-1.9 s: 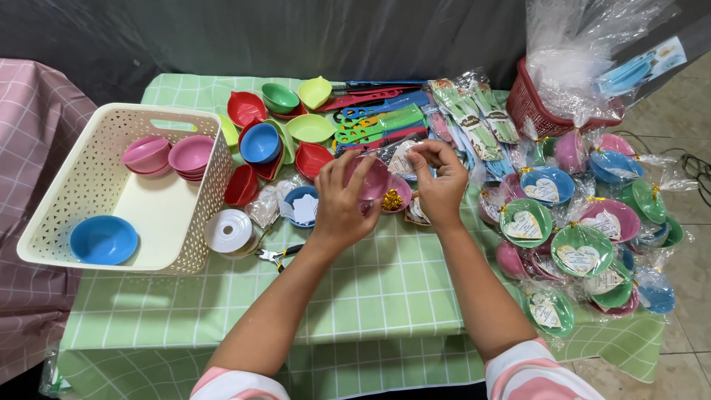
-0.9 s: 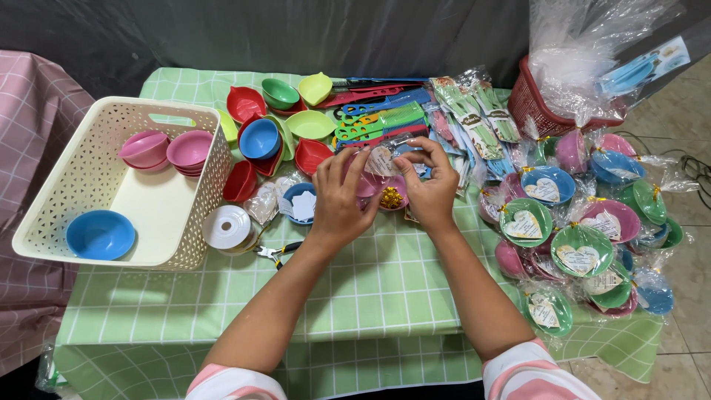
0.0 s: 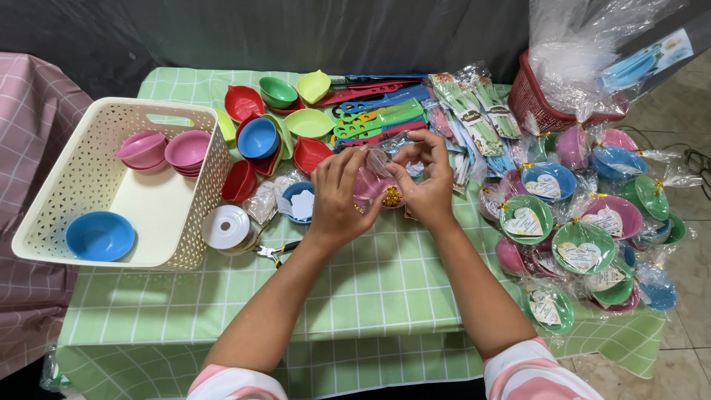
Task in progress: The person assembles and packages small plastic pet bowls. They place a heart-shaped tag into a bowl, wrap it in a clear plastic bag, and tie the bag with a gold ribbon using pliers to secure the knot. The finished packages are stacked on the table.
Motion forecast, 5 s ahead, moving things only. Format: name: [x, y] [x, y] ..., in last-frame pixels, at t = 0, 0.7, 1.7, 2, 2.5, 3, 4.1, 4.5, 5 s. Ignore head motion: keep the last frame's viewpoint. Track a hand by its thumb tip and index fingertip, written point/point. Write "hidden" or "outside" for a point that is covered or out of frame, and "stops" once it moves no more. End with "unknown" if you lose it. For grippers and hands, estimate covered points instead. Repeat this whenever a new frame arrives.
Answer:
small pink plastic bowl: [368, 177] [369, 173] [376, 203] [370, 216] [416, 251] [413, 259] stops
heart-shaped paper tag: [378, 164] [370, 176] [379, 197] [371, 212] [413, 254] [411, 263] stops
clear plastic bag: [381, 164] [382, 163] [372, 194] [368, 209] [415, 247] [412, 254] stops
gold ribbon twist tie: hidden hidden hidden hidden hidden hidden [271, 263] [274, 251] [279, 249]
left hand: [384, 191]/[367, 148] [386, 190]/[361, 146] [351, 164]/[341, 158] [359, 167]/[360, 183] [275, 173]/[285, 181] [248, 260]/[244, 255] [269, 269]/[267, 267] [248, 265]/[249, 267] [250, 265]/[248, 262]
right hand: [386, 162]/[412, 134] [412, 147]/[450, 128] [378, 188]/[375, 147] [372, 198]/[363, 163] [424, 240]/[414, 230] [420, 247]/[414, 243] [282, 256]/[277, 255] [299, 236]/[286, 231] [303, 224]/[291, 224]

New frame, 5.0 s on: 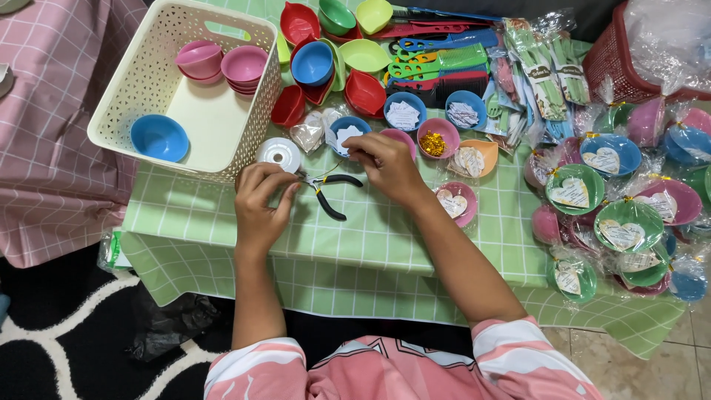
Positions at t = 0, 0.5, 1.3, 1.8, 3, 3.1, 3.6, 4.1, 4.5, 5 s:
gold ribbon twist tie: [327, 171] [335, 164] [341, 166] [338, 164] [335, 159] [333, 159] [330, 165] [333, 169] stops
left hand: [298, 182]/[296, 179] [326, 173]/[329, 172] [329, 177]/[333, 186] [325, 174]/[327, 163] [315, 175]/[320, 179] [311, 175]/[316, 190] [307, 178]/[314, 192] [309, 182]/[317, 191] [307, 182]/[316, 187] [325, 181]/[327, 170]
right hand: [352, 152]/[342, 148] [348, 155]/[338, 147] [347, 158]/[357, 136] [357, 151]/[360, 137] [356, 153]/[351, 141] [350, 157]/[347, 145] [347, 151]/[350, 135] stops

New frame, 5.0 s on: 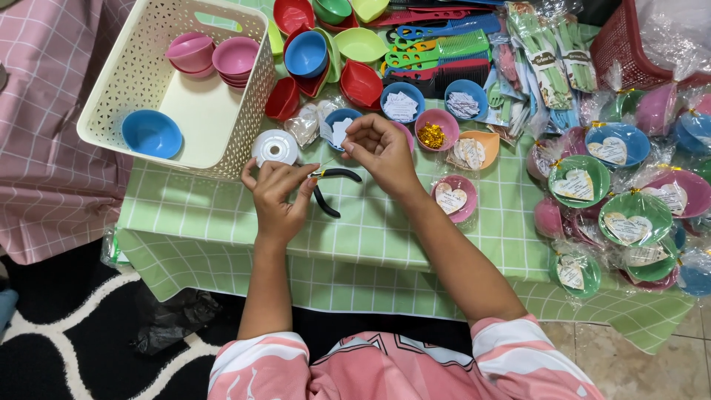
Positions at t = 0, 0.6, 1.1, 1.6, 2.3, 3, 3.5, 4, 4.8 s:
black-handled pliers: [327, 183] [327, 183] [327, 183] [327, 183] [322, 189] [343, 170] [340, 172] stops
gold ribbon twist tie: [330, 161] [329, 158] [325, 166] [323, 172] [318, 147] stops
left hand: [318, 177]/[320, 166] [318, 176]/[319, 164] [317, 171]/[319, 170] [318, 173]/[320, 172] [300, 171]/[309, 159] [299, 170]/[298, 162] [298, 171]/[299, 160] [299, 169]/[298, 162] [299, 170]/[304, 167]
right hand: [343, 145]/[346, 130] [344, 147]/[358, 119] [332, 160]/[343, 122] [327, 168]/[328, 127] [317, 192]/[323, 177] [344, 180]/[337, 168] [341, 182]/[330, 169] [338, 184]/[329, 174] [326, 180]/[327, 170]

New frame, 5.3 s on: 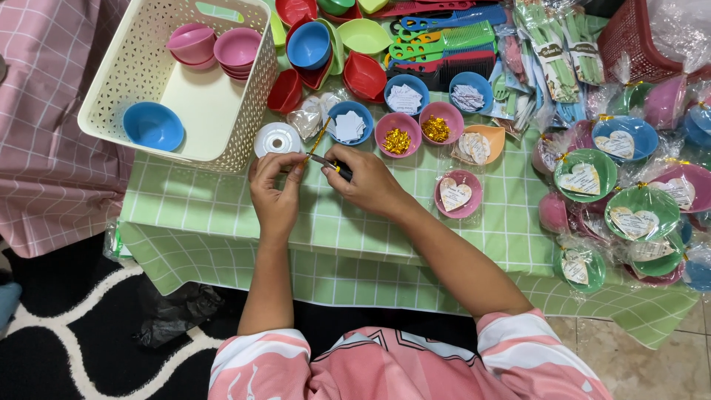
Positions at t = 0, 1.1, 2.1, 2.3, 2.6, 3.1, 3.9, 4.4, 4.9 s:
black-handled pliers: [337, 167] [337, 170] [334, 174] [334, 172] [339, 167] [332, 177] [331, 185] [320, 179] [311, 173]
gold ribbon twist tie: [320, 137] [323, 142] [323, 145] [323, 144] [329, 138] [317, 157] [336, 195] [333, 179] [407, 217]
left hand: [302, 162]/[306, 160] [287, 166]/[304, 161] [305, 167]/[304, 169] [306, 166]/[305, 165] [305, 165]/[304, 163] [319, 165]/[313, 161] [319, 170]/[333, 182] [313, 163]/[325, 171] [387, 208]/[395, 213]
right hand: [326, 172]/[327, 164] [313, 177]/[335, 177] [313, 180]/[330, 188] [315, 179]/[330, 188] [316, 172]/[333, 182] [314, 185]/[329, 179] [327, 196]/[317, 156] [327, 182]/[311, 156] [387, 220]/[393, 217]

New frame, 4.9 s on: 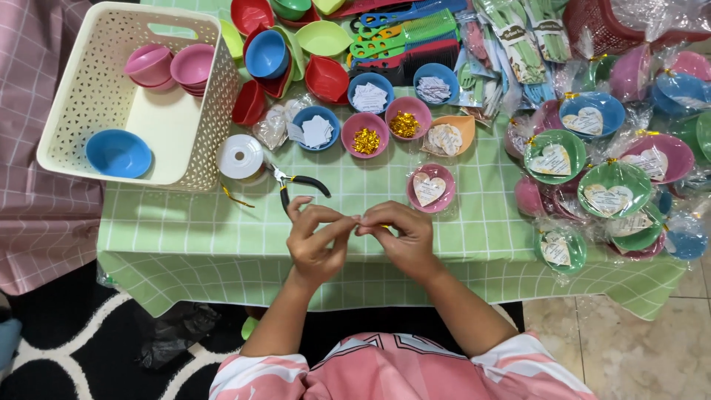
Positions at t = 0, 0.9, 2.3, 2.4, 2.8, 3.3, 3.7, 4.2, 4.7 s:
small pink plastic bowl: [431, 188] [434, 148] [398, 133] [397, 133] [392, 131] [397, 121] [391, 113] [382, 124] [391, 110]
heart-shaped paper tag: [428, 189] [429, 151] [398, 133] [397, 135] [392, 130] [396, 121] [388, 112] [383, 126] [389, 115]
clear plastic bag: [431, 184] [436, 134] [404, 118] [404, 119] [401, 113] [407, 99] [395, 95] [382, 112] [389, 94]
gold ribbon twist tie: [372, 223] [453, 146] hidden hidden hidden hidden hidden hidden hidden
left hand: [351, 216]/[359, 221] [439, 122]/[440, 104] [395, 90]/[420, 84] [393, 92]/[421, 87] [384, 85]/[418, 87] [383, 87]/[408, 76] [380, 80]/[387, 52] [400, 95]/[382, 62] [395, 87]/[381, 60]
right hand: [354, 228]/[358, 224] [443, 134]/[441, 135] [449, 88]/[423, 68] [445, 97]/[427, 70] [473, 60]/[458, 71] [480, 50]/[462, 53] [407, 78]/[397, 78] [388, 96]/[380, 94] [411, 73]/[394, 76]

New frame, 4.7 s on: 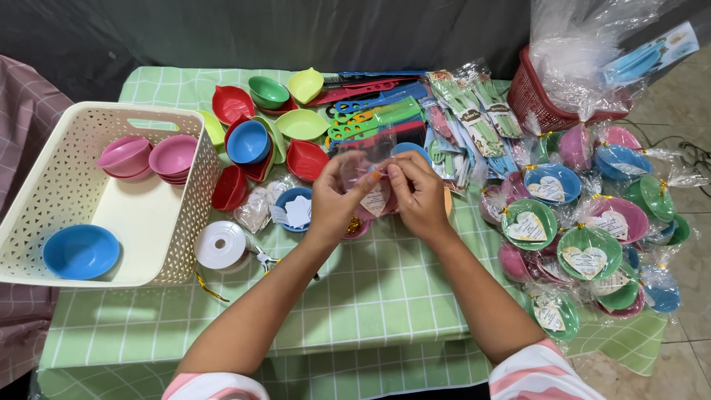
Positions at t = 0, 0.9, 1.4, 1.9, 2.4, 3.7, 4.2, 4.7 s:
small pink plastic bowl: [374, 194] [369, 207] [359, 212] [378, 197] [376, 199] [384, 208] [379, 204] [372, 211]
heart-shaped paper tag: [373, 199] [367, 210] [359, 214] [373, 200] [370, 202] [379, 213] [376, 208] [375, 221]
clear plastic bag: [372, 180] [370, 196] [360, 200] [375, 186] [372, 192] [379, 197] [376, 193] [371, 189]
left hand: [379, 177]/[363, 152] [371, 172]/[377, 177] [354, 156]/[336, 130] [372, 178]/[369, 166] [367, 173]/[367, 167] [372, 180]/[374, 175] [369, 182]/[367, 172] [385, 188]/[371, 162]
right hand: [394, 165]/[377, 167] [370, 179]/[368, 181] [365, 181]/[360, 187] [383, 170]/[372, 172] [370, 181]/[374, 180] [381, 174]/[374, 186] [370, 181]/[371, 187] [373, 181]/[376, 197]

